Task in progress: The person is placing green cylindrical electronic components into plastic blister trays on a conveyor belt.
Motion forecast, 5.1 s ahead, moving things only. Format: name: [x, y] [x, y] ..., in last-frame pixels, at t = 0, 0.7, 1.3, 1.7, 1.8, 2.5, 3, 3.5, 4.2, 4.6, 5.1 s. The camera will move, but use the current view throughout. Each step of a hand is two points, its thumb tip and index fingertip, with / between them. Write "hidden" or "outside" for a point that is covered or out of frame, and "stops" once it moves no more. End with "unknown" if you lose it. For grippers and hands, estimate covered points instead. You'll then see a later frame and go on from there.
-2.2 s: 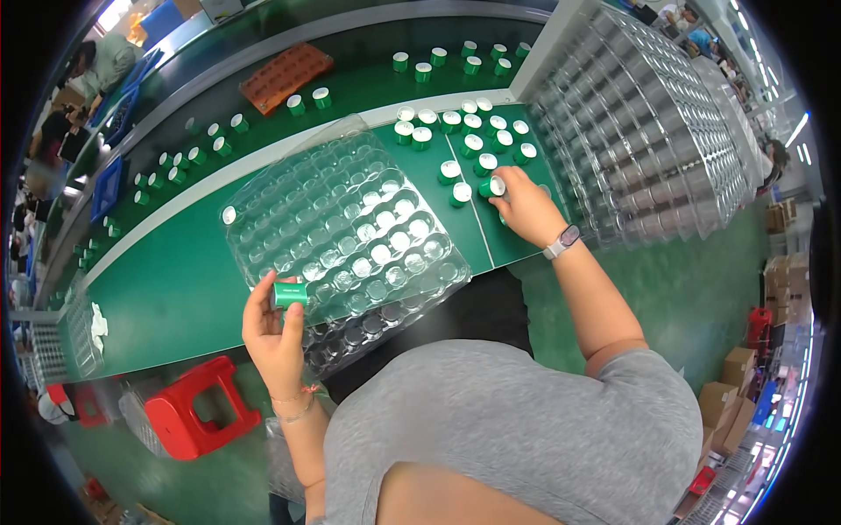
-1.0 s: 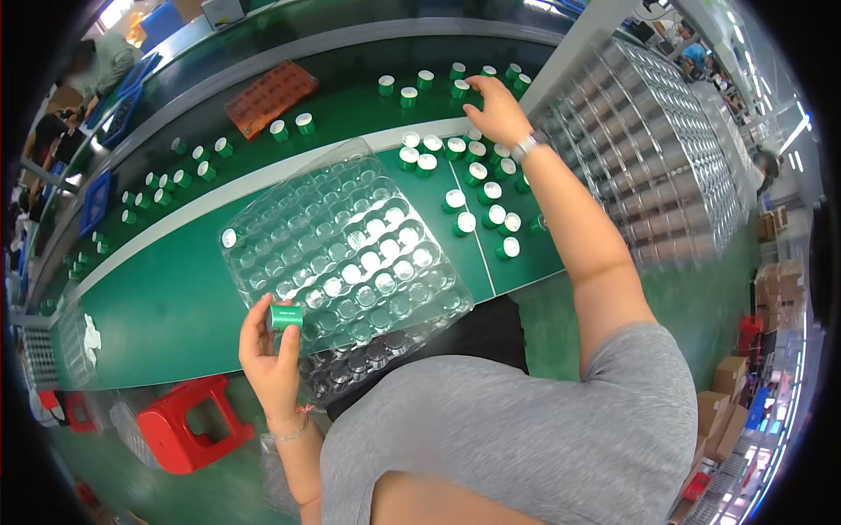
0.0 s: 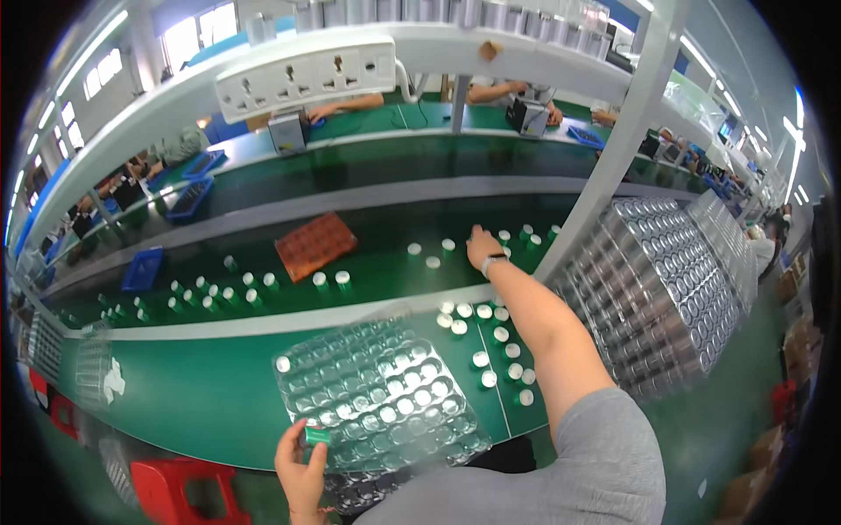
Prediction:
green cylinder with white cap: [317, 437] [321, 449] [324, 449] [334, 443] [336, 442] [336, 438] [343, 431] [344, 447] [344, 449] [341, 452] [345, 442]
green cylinder with white cap: hidden [451, 307] [446, 334] [452, 342] [449, 340] stops
green cylinder with white cap: [447, 247] [447, 247] [447, 247] [447, 247] [447, 247] [423, 243] [377, 411] [345, 448] [345, 447] [353, 447] [352, 440]
left hand: [322, 445]/[300, 420] [325, 456]/[306, 430] [330, 457]/[310, 429] [346, 452]/[319, 422] [347, 451]/[321, 420] [347, 448]/[329, 425] [356, 441]/[334, 419] [358, 455]/[334, 437] [361, 457]/[336, 440] [355, 460]/[335, 447] [359, 453]/[326, 425]
right hand: [469, 240]/[476, 229] [453, 313]/[452, 291] [442, 343]/[449, 329] [455, 347]/[454, 326] [455, 342]/[455, 321] [420, 243]/[419, 229] [401, 408]/[386, 385] [373, 447]/[354, 421] [375, 450]/[354, 423] [380, 442]/[365, 426] [375, 447]/[356, 413]

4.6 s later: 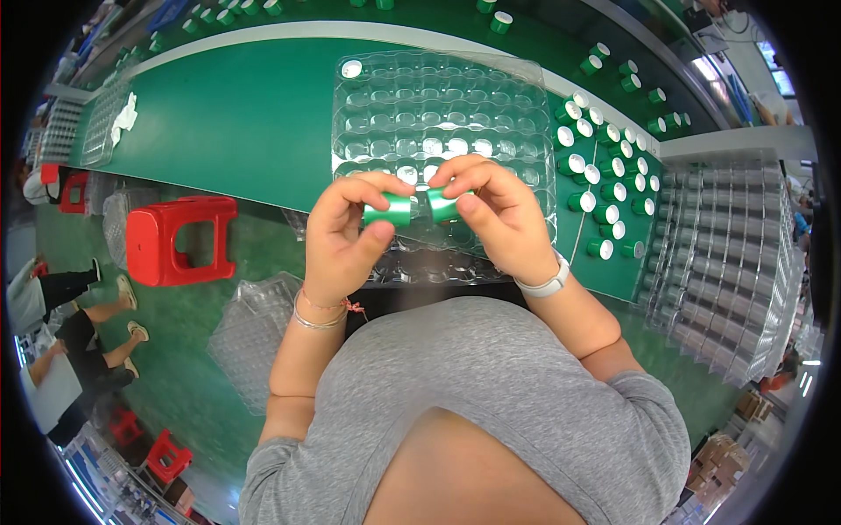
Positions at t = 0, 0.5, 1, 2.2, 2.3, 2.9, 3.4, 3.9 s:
green cylinder with white cap: [388, 210] [397, 198] [398, 200] [405, 186] stops
green cylinder with white cap: [449, 205] [441, 193] [441, 195] [453, 181] [449, 182] [442, 193] stops
left hand: [401, 229]/[383, 199] [407, 220]/[382, 162] [409, 219]/[379, 162] [422, 212]/[397, 142] [426, 217]/[400, 149] [426, 218]/[407, 175] [425, 216]/[404, 175] [422, 207]/[405, 172]
right hand: [449, 216]/[442, 184] [434, 220]/[436, 159] [434, 221]/[432, 169] [459, 195]/[448, 159] [452, 208]/[443, 163] [440, 221]/[433, 167] stops

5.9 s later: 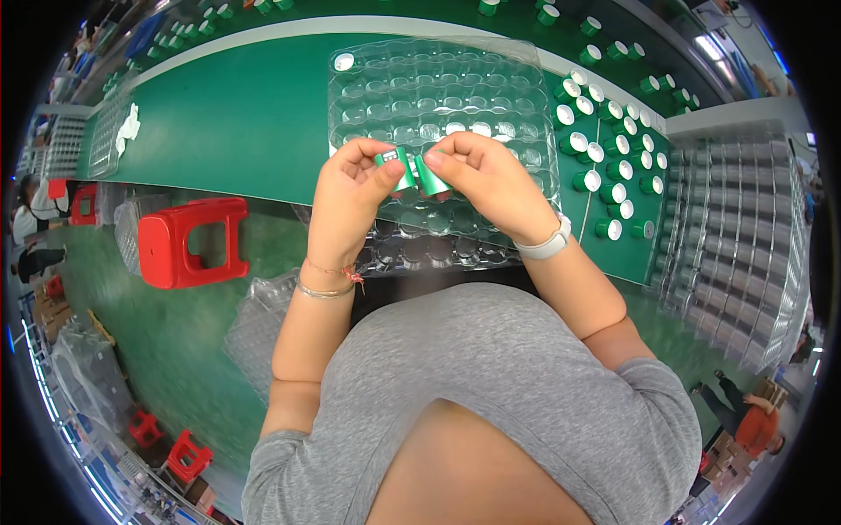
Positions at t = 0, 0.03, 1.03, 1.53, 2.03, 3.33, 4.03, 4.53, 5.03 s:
green cylinder with white cap: [396, 169] [397, 170] [338, 146] [302, 126] [302, 125] [348, 109] stops
green cylinder with white cap: [432, 173] [433, 174] [421, 151] [360, 84] [347, 84] stops
green cylinder with white cap: [545, 3] [545, 3] [545, 3] [545, 3] [545, 3] [545, 3] [483, 15] [400, 45] [383, 150]
green cylinder with white cap: [548, 14] [548, 14] [548, 14] [548, 14] [548, 14] [548, 14] [495, 36] [426, 75] [424, 157]
left hand: [407, 167]/[392, 147] [405, 164]/[394, 149] [342, 156]/[324, 134] [304, 134]/[288, 123] [305, 133]/[289, 122] [300, 135]/[301, 125] [304, 137]/[305, 131] [346, 121]/[323, 91] [383, 180]/[366, 141]
right hand: [427, 158]/[425, 164] [425, 157]/[423, 167] [409, 178]/[412, 132] [350, 105]/[344, 74] [344, 100]/[334, 76] [351, 125]/[343, 106] outside [395, 45]/[385, 39] [391, 153]/[381, 121]

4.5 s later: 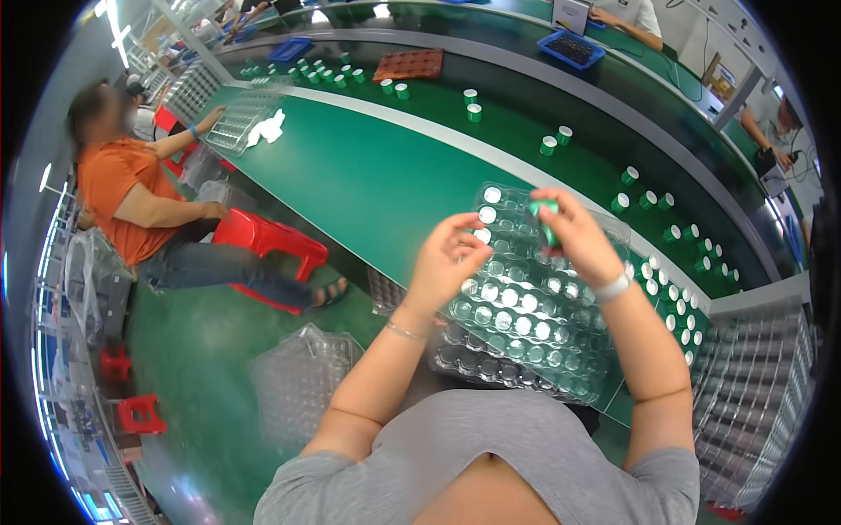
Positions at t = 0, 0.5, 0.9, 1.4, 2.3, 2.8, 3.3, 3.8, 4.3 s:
green cylinder with white cap: [543, 207] [508, 289] [493, 282] [520, 315] [549, 366] [553, 346] [559, 310] [558, 311] [552, 307]
green cylinder with white cap: [551, 236] [531, 304] [545, 291] [560, 314] [583, 360] [592, 347] [588, 318] [582, 317] [577, 314]
left hand: [486, 251]/[477, 218] [501, 309]/[500, 275] [486, 292]/[489, 265] [513, 322]/[518, 294] [540, 376]/[545, 343] [549, 361]/[554, 323] [549, 327]/[553, 287] [546, 328]/[557, 291] [542, 323]/[553, 288]
right hand: [543, 209]/[535, 198] [518, 294]/[517, 266] [537, 301]/[536, 276] [548, 327]/[549, 299] [572, 374]/[580, 344] [578, 363]/[589, 330] [575, 338]/[587, 299] [569, 335]/[583, 297] [563, 331]/[577, 293]

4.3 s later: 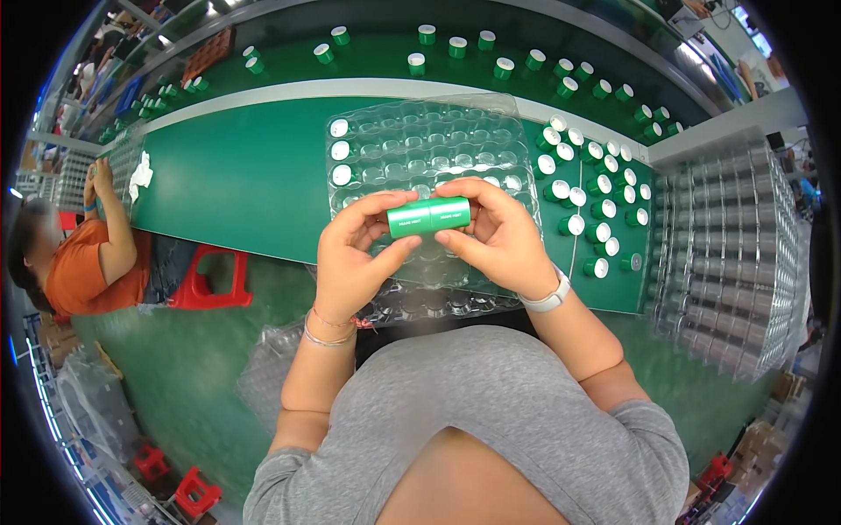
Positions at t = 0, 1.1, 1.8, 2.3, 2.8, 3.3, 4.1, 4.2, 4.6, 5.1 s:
green cylinder with white cap: [409, 219] [402, 213] [401, 215] [403, 215] [362, 206] [395, 203] [404, 223] [403, 219] [404, 225] [302, 185]
green cylinder with white cap: [451, 213] [442, 210] [441, 212] [443, 212] [449, 194] [450, 202] [436, 219] [435, 217] [428, 223] [407, 184]
left hand: [413, 241]/[404, 197] [402, 236]/[379, 181] [402, 239]/[381, 182] [405, 238]/[384, 182] [327, 188]/[360, 175] [400, 221]/[382, 165] [417, 246]/[389, 184] [416, 240]/[390, 183] [403, 199]/[411, 200] [294, 194]/[289, 176]
right hand: [441, 240]/[437, 190] [441, 234]/[434, 185] [442, 233]/[432, 189] [444, 232]/[431, 192] [463, 184]/[441, 165] [442, 217]/[438, 181] [432, 249]/[421, 195] [432, 245]/[422, 192] [428, 203]/[423, 201] [397, 208]/[393, 175]

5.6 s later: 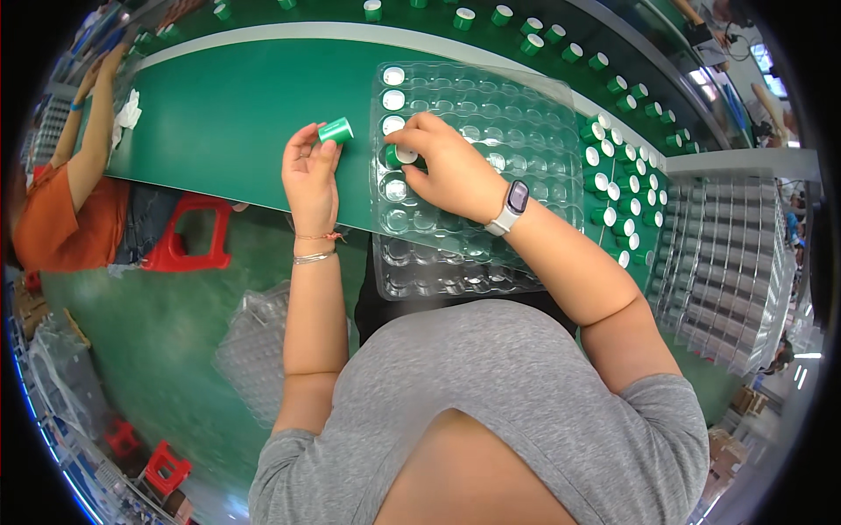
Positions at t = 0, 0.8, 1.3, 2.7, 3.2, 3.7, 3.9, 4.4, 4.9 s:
green cylinder with white cap: [335, 133] [380, 154] [394, 188] [390, 189] hidden hidden hidden hidden hidden
green cylinder with white cap: [616, 84] [616, 84] [616, 84] [541, 54] [475, 165] [464, 172] [470, 175] stops
green cylinder with white cap: [626, 102] [626, 102] [626, 102] [548, 77] [494, 205] [516, 176] [512, 177] [507, 178] [504, 179]
left hand: [328, 143]/[316, 124] [370, 170]/[350, 134] [328, 152]/[328, 136] [347, 146]/[337, 128] [481, 193]/[477, 145] [473, 192]/[471, 152] [483, 198]/[480, 155] [490, 199]/[490, 159] [487, 197]/[490, 160]
right hand: [409, 165]/[390, 139] [388, 175]/[381, 133] [394, 208]/[382, 173] [547, 48]/[545, 57] [490, 155]/[462, 162] [533, 175]/[509, 158] [535, 182]/[511, 159] [526, 185]/[510, 160] [520, 186]/[509, 159]

